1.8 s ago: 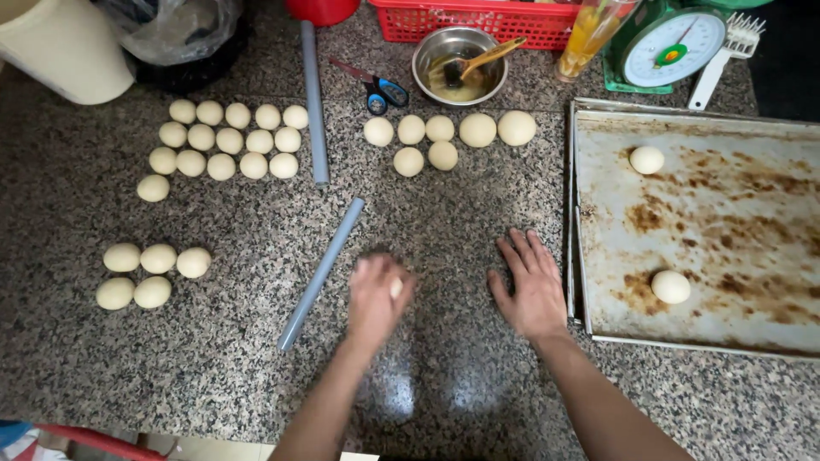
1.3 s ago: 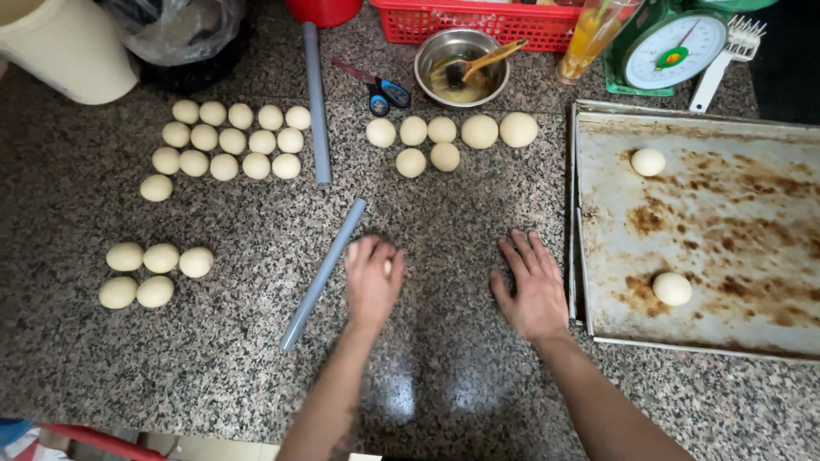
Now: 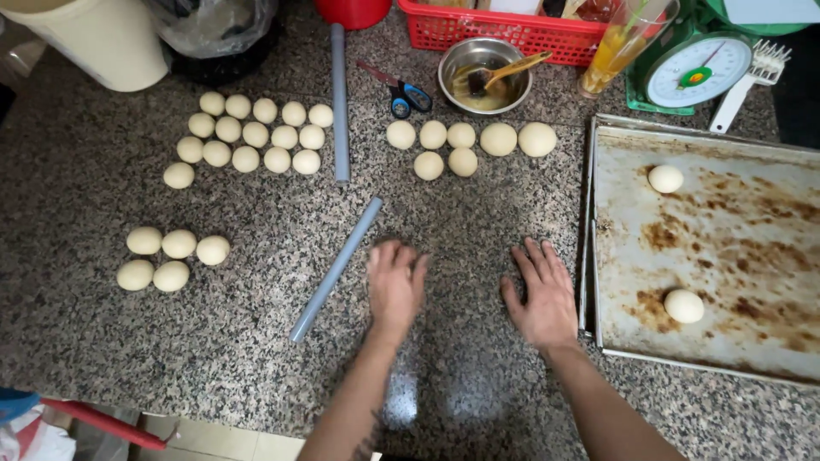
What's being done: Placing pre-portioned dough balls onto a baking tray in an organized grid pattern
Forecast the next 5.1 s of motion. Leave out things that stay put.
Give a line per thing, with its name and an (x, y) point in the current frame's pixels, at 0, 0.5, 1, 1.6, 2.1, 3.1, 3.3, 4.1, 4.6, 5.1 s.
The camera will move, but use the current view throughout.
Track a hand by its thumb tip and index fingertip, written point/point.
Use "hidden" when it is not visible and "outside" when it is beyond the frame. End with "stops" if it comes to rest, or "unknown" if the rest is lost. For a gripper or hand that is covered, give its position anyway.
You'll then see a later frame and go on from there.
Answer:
pale round dough ball: hidden hidden hidden (399, 281) hidden hidden hidden hidden (396, 348) (377, 350)
left hand: (430, 260)/(417, 264) (445, 286)/(433, 289) (439, 309)/(429, 312) (419, 269)/(408, 272) (433, 277)/(423, 277) (433, 320)/(421, 318) (427, 288)/(414, 290) (422, 305)/(409, 304) (422, 351)/(407, 335) (396, 376)/(380, 319)

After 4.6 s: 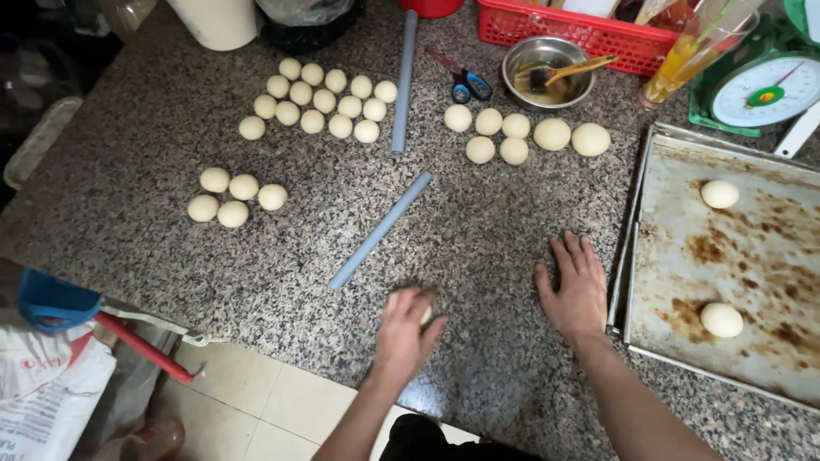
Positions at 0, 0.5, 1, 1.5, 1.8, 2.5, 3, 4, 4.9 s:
pale round dough ball: (424, 314) (407, 311) (409, 310) (671, 294) (772, 291) (784, 276) stops
pale round dough ball: (272, 196) (272, 196) (272, 196) (272, 196) (272, 196) (272, 196) (272, 196) (351, 187) hidden
left hand: (449, 319)/(436, 303) (421, 338)/(414, 282) (416, 322)/(425, 276) (687, 313)/(706, 264) (790, 310)/(816, 265) (804, 294)/outside (430, 239)/(420, 224) (365, 193)/(336, 159) (491, 221)/(478, 229)
right hand: (537, 268)/(551, 240) (537, 269)/(551, 241) (558, 276)/(556, 252) outside (816, 358)/outside (814, 354)/(816, 337) (644, 248)/(640, 229) (499, 278)/(505, 239) (529, 266)/(541, 235)

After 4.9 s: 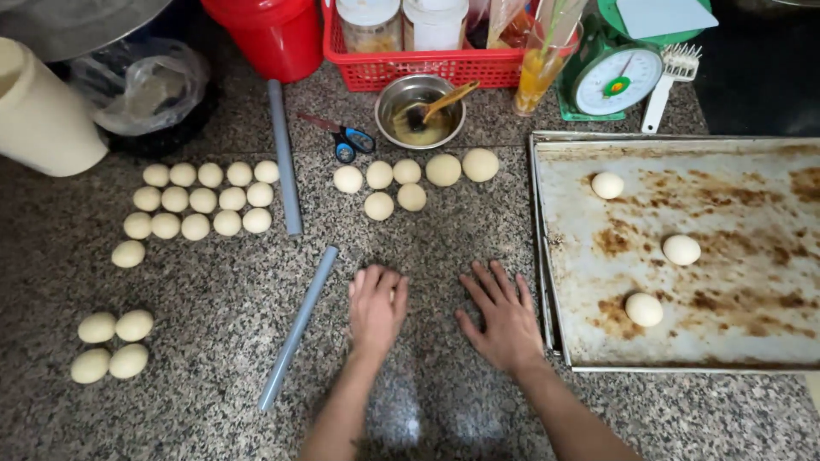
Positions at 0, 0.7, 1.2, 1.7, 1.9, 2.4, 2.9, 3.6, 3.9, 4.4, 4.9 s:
pale round dough ball: hidden (381, 321) (373, 296) (374, 321) (374, 330) (361, 304) (362, 312) (364, 322) (367, 328) (372, 338) (357, 311)
left hand: (406, 280)/(397, 290) (400, 312)/(390, 314) (389, 284)/(379, 293) (407, 299)/(398, 307) (396, 316)/(385, 320) (378, 291)/(370, 300) (391, 292)/(384, 306) (384, 311)/(373, 317) (416, 343)/(403, 345) (393, 330)/(384, 328) (375, 295)/(367, 307)

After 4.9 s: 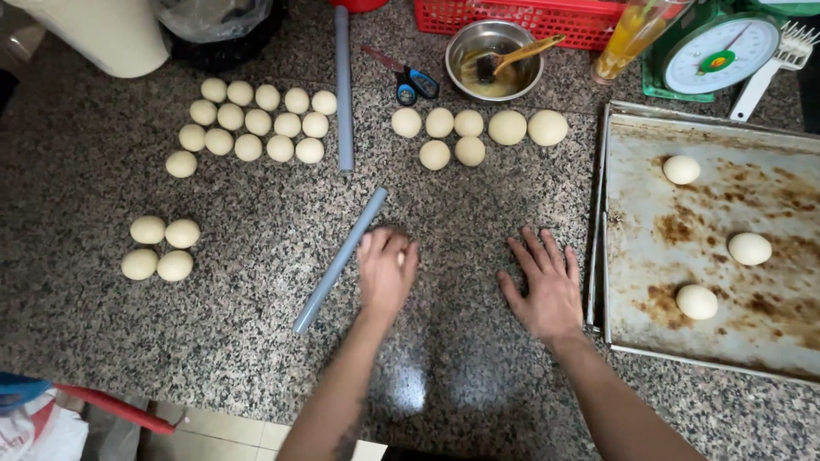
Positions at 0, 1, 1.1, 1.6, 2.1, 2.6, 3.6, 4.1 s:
pale round dough ball: (400, 259) hidden hidden (400, 285) (394, 267) hidden hidden (402, 296)
left hand: (418, 247)/(409, 257) (451, 290)/(437, 292) (437, 300)/(426, 302) (417, 277)/(408, 279) (413, 256)/(403, 262) (442, 268)/(428, 274) (433, 302)/(424, 303) (421, 288)/(411, 286)

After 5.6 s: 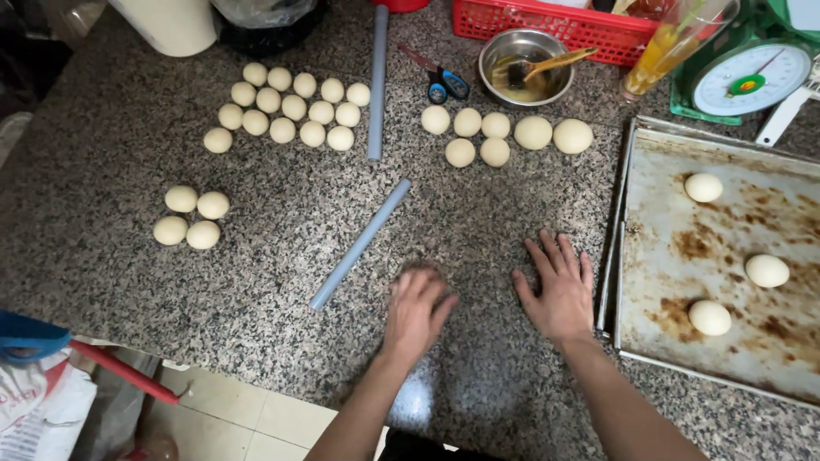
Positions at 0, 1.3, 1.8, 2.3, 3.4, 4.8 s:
pale round dough ball: hidden (404, 329) (395, 333) (400, 335) outside hidden
left hand: (460, 297)/(445, 297) (428, 352)/(407, 300) (405, 363)/(393, 310) (410, 346)/(408, 302) outside (302, 254)/(289, 245)
right hand: (514, 274)/(525, 242) (513, 275)/(525, 244) (514, 270)/(525, 242) (517, 275)/(527, 242) (804, 340)/outside (506, 247)/(507, 220)

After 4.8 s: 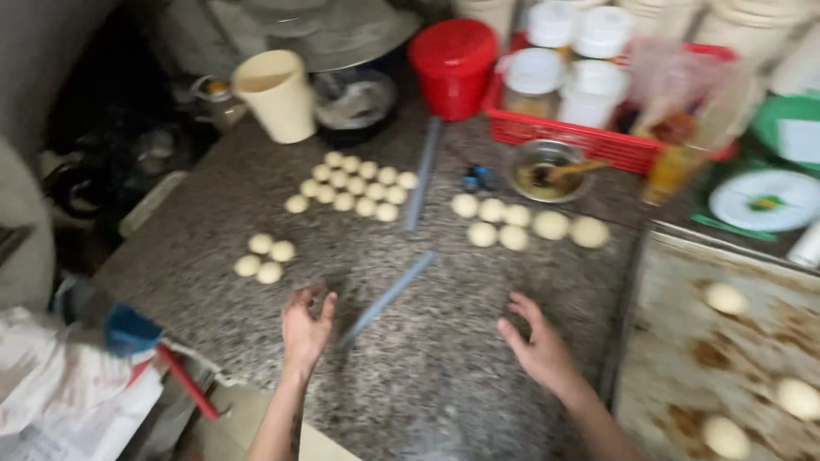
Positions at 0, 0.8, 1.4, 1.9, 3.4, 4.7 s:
pale round dough ball: (269, 273) (307, 265) hidden hidden (446, 291) (449, 302)
left hand: (332, 296)/(325, 288) (321, 270)/(301, 248) (501, 305)/(486, 314) (493, 323)/(471, 330) (464, 291)/(453, 294) (469, 300)/(460, 304)
right hand: (502, 319)/(511, 296) (458, 339)/(480, 295) (519, 336)/(534, 309) stops

